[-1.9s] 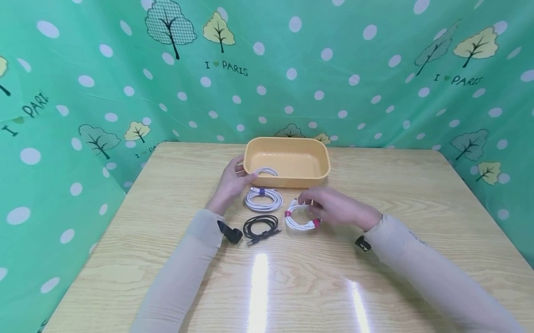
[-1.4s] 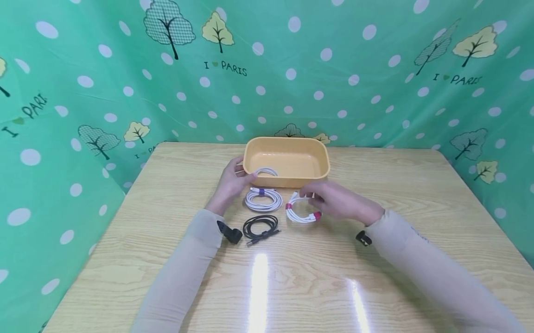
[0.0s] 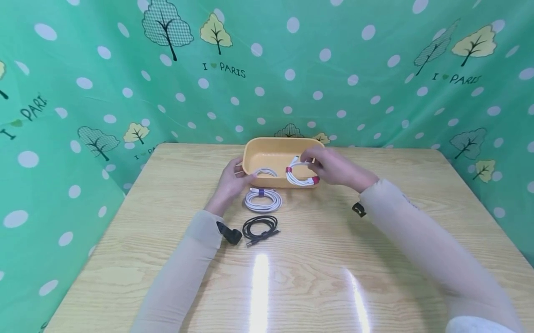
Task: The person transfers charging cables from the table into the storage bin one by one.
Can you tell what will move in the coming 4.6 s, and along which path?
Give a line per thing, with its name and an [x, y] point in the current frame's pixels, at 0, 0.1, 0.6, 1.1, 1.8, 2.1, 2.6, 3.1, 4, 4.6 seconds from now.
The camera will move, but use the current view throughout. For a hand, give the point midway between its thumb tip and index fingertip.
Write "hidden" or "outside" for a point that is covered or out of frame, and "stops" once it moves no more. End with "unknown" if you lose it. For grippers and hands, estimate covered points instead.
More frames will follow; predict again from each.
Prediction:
coiled white cable with red ties: [302, 174] [302, 172] [299, 164] [300, 162] [298, 165] [296, 168] [297, 169] stops
right hand: [303, 165] [303, 164] [300, 157] [301, 155] [298, 158] [297, 161] [297, 164] [297, 166] [299, 169] [300, 171]

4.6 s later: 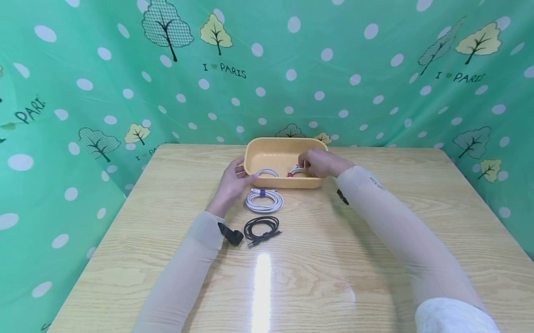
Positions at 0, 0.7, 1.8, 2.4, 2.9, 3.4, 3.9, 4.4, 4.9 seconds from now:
right hand: [302, 171] [299, 171] [297, 164] [295, 168] [289, 175] [285, 184] [281, 189] [277, 194] [270, 202]

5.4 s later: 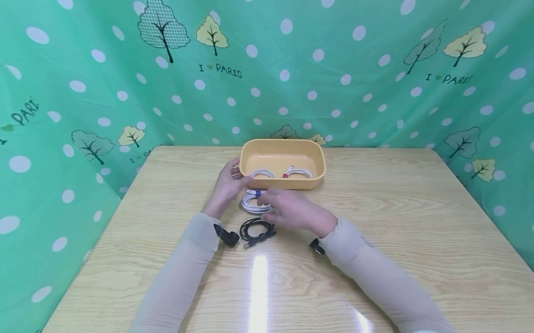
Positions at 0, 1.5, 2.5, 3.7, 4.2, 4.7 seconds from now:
right hand: [256, 213] [248, 222] [255, 225] [256, 227] [254, 224] [254, 223]

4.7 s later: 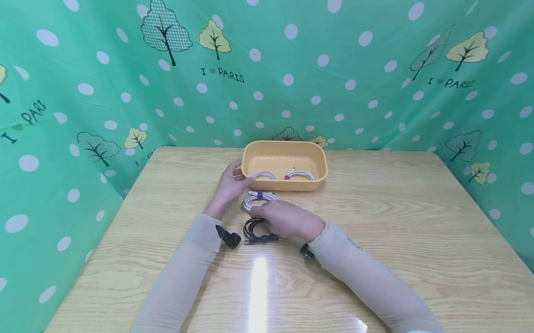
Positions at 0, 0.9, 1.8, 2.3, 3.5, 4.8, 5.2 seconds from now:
coiled black cable: [259, 230] [260, 229] [262, 222] [263, 222] [267, 216] [277, 205] [280, 200]
right hand: [257, 224] [257, 222] [259, 214] [260, 214] [263, 209] [272, 196] [276, 193]

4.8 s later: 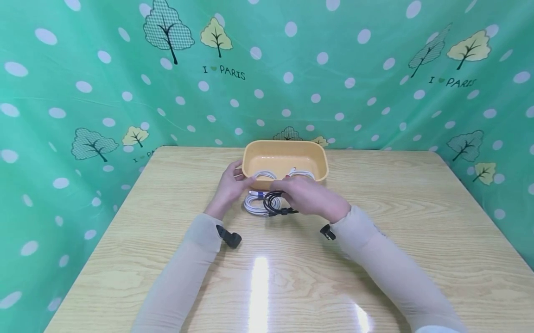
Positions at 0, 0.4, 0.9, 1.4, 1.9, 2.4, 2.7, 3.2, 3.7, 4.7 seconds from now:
coiled black cable: [278, 203] [282, 199] [286, 191] [289, 184] [293, 173] [295, 166] [296, 163] [297, 158] stops
right hand: [273, 195] [277, 191] [281, 184] [284, 177] [288, 165] [290, 158] [290, 155] [292, 150] stops

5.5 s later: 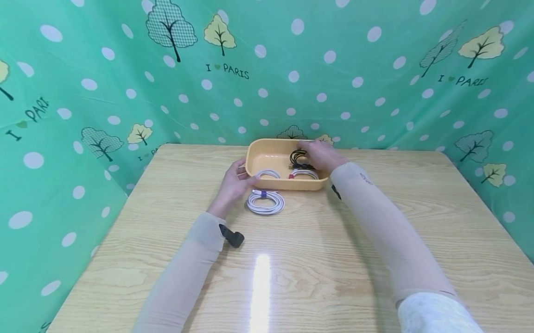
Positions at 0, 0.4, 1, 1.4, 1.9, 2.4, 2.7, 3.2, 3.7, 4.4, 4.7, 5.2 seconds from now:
right hand: [294, 156] [295, 153] [297, 154] [296, 155] [294, 155] [290, 158] [290, 159] [287, 166] [281, 169] [271, 184] [269, 193] [263, 203]

